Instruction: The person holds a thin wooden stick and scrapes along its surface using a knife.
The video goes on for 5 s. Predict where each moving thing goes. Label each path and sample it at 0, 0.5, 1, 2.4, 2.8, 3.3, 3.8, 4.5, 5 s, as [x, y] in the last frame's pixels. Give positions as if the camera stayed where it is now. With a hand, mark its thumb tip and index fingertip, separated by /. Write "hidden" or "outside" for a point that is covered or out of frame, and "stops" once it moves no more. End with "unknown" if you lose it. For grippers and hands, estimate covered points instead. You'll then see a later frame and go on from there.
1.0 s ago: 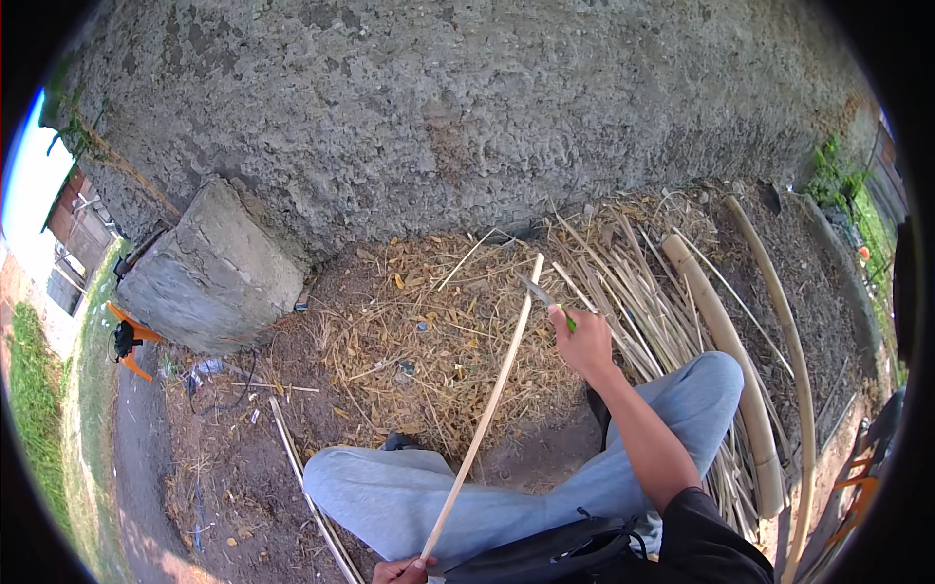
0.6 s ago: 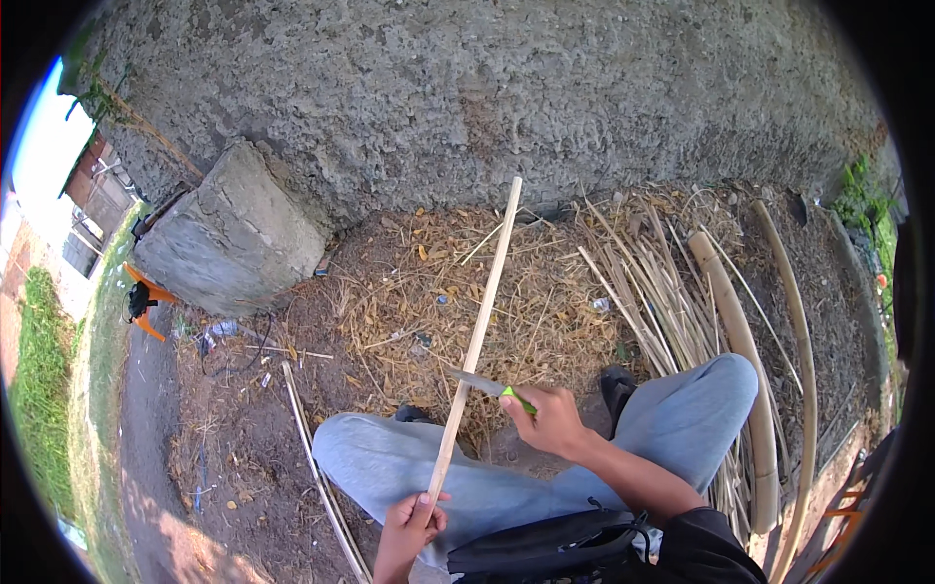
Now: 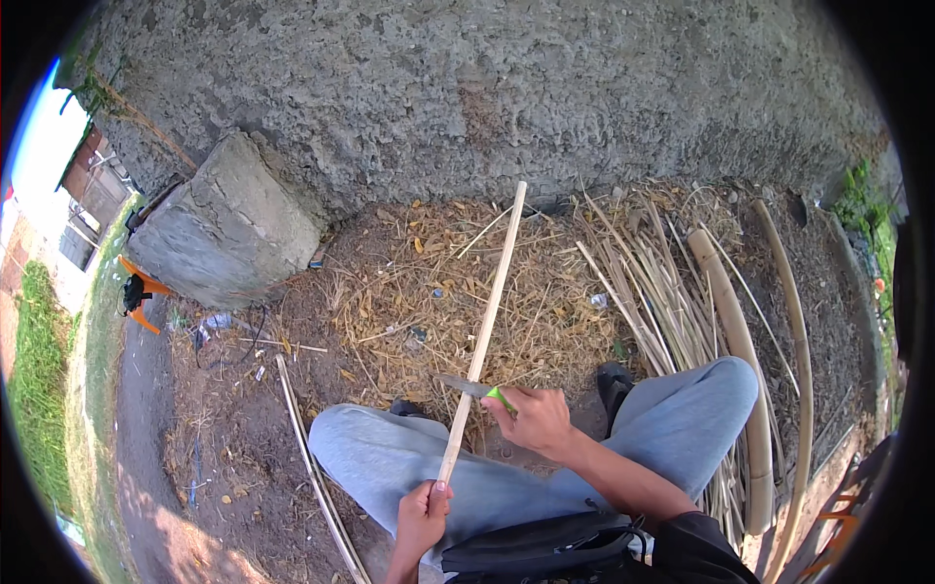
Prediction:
thin flat wooden stick: [478, 362] [464, 347] [463, 344] [480, 352] [481, 343] [493, 329] [493, 334] [489, 347] [486, 332]
knife with green handle: [491, 391] [467, 432] [465, 437] [508, 357] [530, 334] [477, 425] [475, 423] [483, 427] [488, 425]
left hand: [440, 482]/[448, 496] [437, 473]/[448, 490] [438, 469]/[449, 488] [442, 483]/[449, 497] [442, 480]/[451, 497] [455, 461]/[463, 479] [461, 458]/[463, 468] [454, 456]/[454, 466] [456, 456]/[462, 468]
right hand: [483, 415]/[497, 406] [470, 436]/[486, 428] [471, 431]/[488, 421] [495, 381]/[514, 381] [520, 355]/[532, 357] [478, 438]/[498, 429] [479, 438]/[500, 427] [484, 436]/[508, 430] [494, 435]/[506, 428]

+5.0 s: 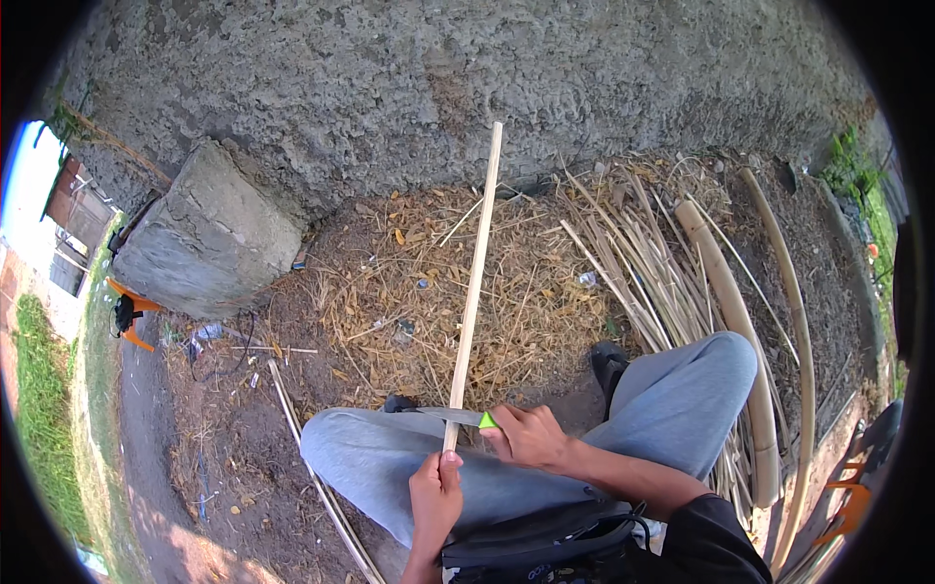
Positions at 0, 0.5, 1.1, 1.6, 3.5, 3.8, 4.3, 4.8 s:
thin flat wooden stick: [469, 324] [489, 315] [517, 319] [522, 316] [508, 315] [477, 322] stops
knife with green handle: [479, 419] [502, 373] [512, 364] [517, 363] [509, 373] [483, 406] [481, 420] [475, 422]
left hand: [449, 454]/[456, 464] [448, 454]/[461, 476] [461, 464]/[479, 491] [461, 463]/[482, 477] [455, 473]/[462, 474] [448, 468]/[455, 471] stops
right hand: [485, 429]/[498, 422] [508, 380]/[506, 395] [500, 390]/[504, 399] [495, 393]/[507, 397] [495, 395]/[497, 400] [491, 415]/[492, 395] [482, 438]/[491, 416] [483, 422]/[495, 406]

